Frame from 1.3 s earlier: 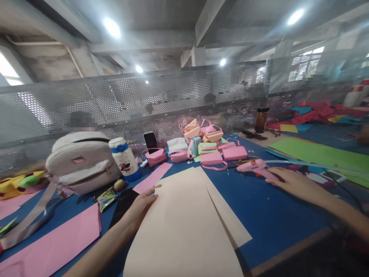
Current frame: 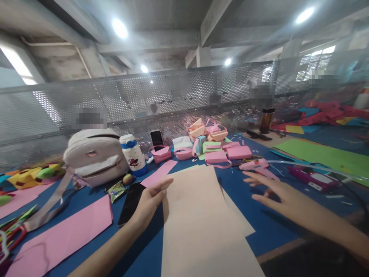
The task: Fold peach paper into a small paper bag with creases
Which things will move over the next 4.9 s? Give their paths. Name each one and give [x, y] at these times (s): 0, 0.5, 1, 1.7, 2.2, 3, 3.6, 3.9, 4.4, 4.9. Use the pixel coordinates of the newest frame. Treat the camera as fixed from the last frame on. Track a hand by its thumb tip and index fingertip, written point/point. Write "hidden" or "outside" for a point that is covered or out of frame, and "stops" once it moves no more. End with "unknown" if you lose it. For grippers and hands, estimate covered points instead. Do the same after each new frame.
peach paper sheet: [202, 227] [215, 209] [214, 205] [210, 200] [203, 215] [207, 221] [204, 218] [202, 214] [202, 218] [204, 219]
left hand: [172, 191]/[172, 180] [175, 185]/[172, 175] [186, 182]/[181, 176] [177, 180]/[178, 180] [163, 208]/[162, 177] [193, 216]/[200, 199] [186, 214]/[198, 201] [184, 209]/[195, 196] [185, 211]/[195, 200] [186, 212]/[195, 202]
right hand: [252, 193]/[245, 171] [222, 182]/[218, 184] [212, 170]/[208, 174] [207, 167]/[204, 169] [207, 196]/[195, 192] [213, 217]/[201, 197] [213, 214]/[200, 198] [211, 208]/[197, 193] [205, 208]/[194, 193] [205, 206]/[194, 193]

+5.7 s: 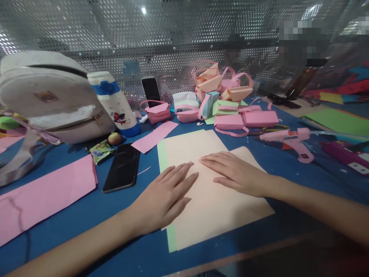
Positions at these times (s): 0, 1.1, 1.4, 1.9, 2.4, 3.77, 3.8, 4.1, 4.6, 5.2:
left hand: [189, 198]/[201, 176] [190, 199]/[199, 177] [190, 200]/[199, 177] [190, 199]/[199, 177] [190, 199]/[200, 177] [189, 200]/[208, 193] stops

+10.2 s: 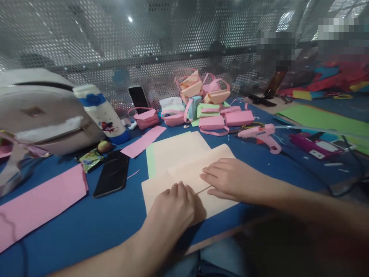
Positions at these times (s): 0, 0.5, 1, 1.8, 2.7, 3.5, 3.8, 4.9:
peach paper sheet: [195, 183] [195, 182] [196, 186] [180, 194] [178, 194] [181, 194] [189, 186] [188, 184]
left hand: [177, 198]/[185, 192] [180, 198]/[188, 188] [177, 191]/[181, 195] [157, 181]/[163, 186] [157, 181]/[162, 186] [180, 170]/[175, 184] [178, 171]/[169, 186] [154, 182]/[158, 189]
right hand: [209, 191]/[205, 180] [207, 184]/[208, 188] [206, 182]/[207, 184] [222, 154]/[219, 144] [220, 152]/[221, 144] [189, 158]/[189, 156] [183, 161]/[186, 165] [191, 158]/[193, 163]

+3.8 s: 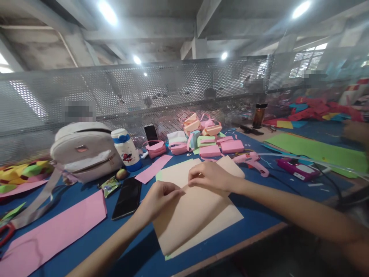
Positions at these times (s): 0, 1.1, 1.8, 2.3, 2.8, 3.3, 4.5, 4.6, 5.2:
left hand: [185, 190]/[178, 204] [168, 199]/[169, 208] [169, 197]/[163, 209] [167, 198]/[162, 211] [164, 203]/[161, 212] [165, 205]/[175, 200] [189, 216]/[201, 208] [189, 222]/[200, 214] [167, 264]/[189, 242]

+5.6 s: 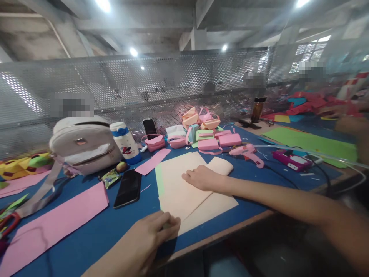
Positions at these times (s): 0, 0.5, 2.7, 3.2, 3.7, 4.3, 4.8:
peach paper sheet: [193, 195] [194, 193] hidden hidden [188, 212] [195, 190] hidden
left hand: [175, 249]/[187, 231] [185, 219]/[201, 205] unknown

